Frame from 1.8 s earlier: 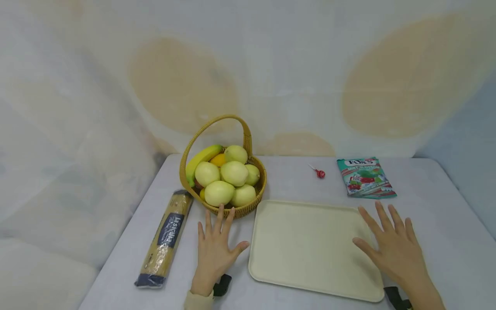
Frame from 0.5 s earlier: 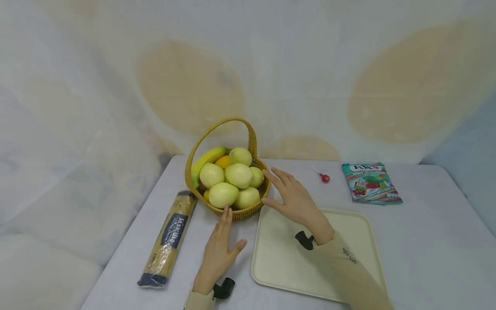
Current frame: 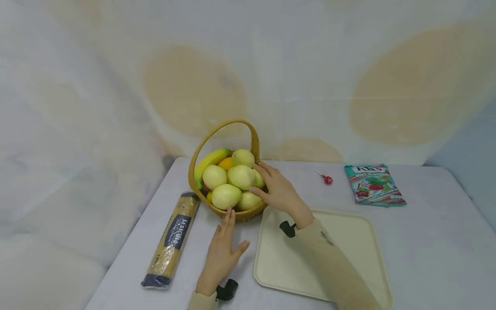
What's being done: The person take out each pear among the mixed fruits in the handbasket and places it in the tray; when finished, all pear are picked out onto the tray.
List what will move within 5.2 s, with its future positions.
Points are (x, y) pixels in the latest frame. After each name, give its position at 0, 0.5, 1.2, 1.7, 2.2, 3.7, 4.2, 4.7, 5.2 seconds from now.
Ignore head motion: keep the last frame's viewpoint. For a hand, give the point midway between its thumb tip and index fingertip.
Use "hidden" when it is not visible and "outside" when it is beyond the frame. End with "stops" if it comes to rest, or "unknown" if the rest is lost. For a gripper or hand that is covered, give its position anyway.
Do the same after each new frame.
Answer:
pale yellow-green pear: (242, 177) (242, 177) (239, 177) (239, 177) (252, 179) (271, 188) (281, 197) (279, 206) (276, 213)
right hand: (253, 176) (243, 175) (235, 173) (238, 174) (249, 175) (267, 186) (277, 195) (277, 205) (271, 201)

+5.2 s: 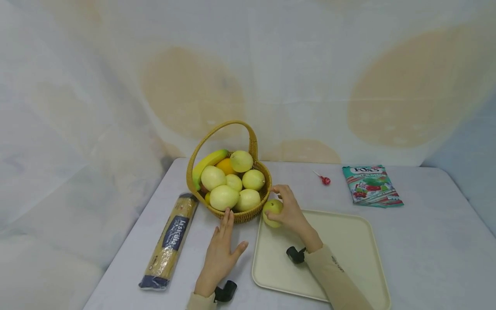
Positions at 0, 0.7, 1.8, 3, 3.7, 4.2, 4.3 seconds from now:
right hand: (269, 201) (256, 192) (237, 190) (221, 192) (219, 197) (222, 196) (223, 195)

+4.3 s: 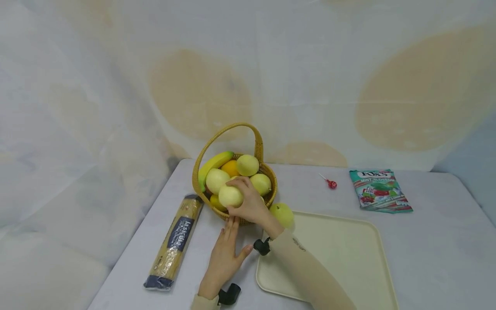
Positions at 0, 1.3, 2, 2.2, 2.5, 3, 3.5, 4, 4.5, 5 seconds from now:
pale yellow-green pear: (232, 196) (275, 186) (303, 195) (307, 198) (312, 201) (317, 202) (315, 206) (313, 210) (314, 214) (312, 218)
right hand: (228, 196) (272, 187) (299, 195) (303, 197) (308, 198) (313, 200) (313, 203) (311, 205) stops

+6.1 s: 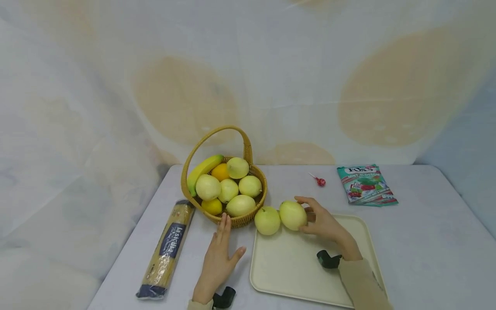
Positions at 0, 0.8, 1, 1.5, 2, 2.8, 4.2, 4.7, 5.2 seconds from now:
right hand: (298, 214) (294, 216) (294, 218) (291, 208) (278, 190) (240, 196) (230, 201) stops

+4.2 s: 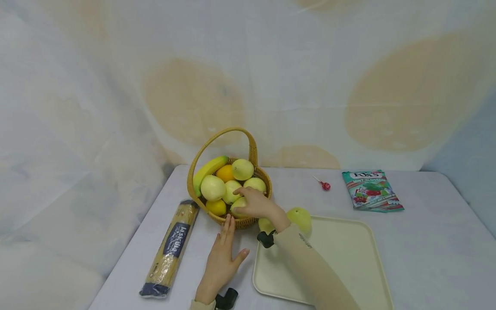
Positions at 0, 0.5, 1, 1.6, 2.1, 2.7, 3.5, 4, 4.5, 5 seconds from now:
pale yellow-green pear: (243, 208) (242, 207) (240, 206) (238, 205) (239, 204) (239, 199) (254, 189) (269, 184) (285, 186) (301, 189)
right hand: (235, 202) (233, 201) (234, 204) (231, 204) (231, 199) (231, 191) (247, 181) (266, 175) (282, 177) (299, 180)

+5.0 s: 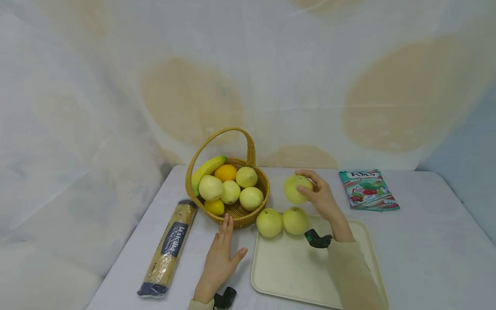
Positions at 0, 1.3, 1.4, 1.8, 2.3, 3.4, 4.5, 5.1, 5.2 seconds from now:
pale yellow-green pear: (298, 189) (318, 206) (319, 207) (322, 212) (324, 215) (322, 221) stops
right hand: (297, 179) (318, 196) (319, 197) (321, 201) (323, 204) (321, 209) (332, 202) stops

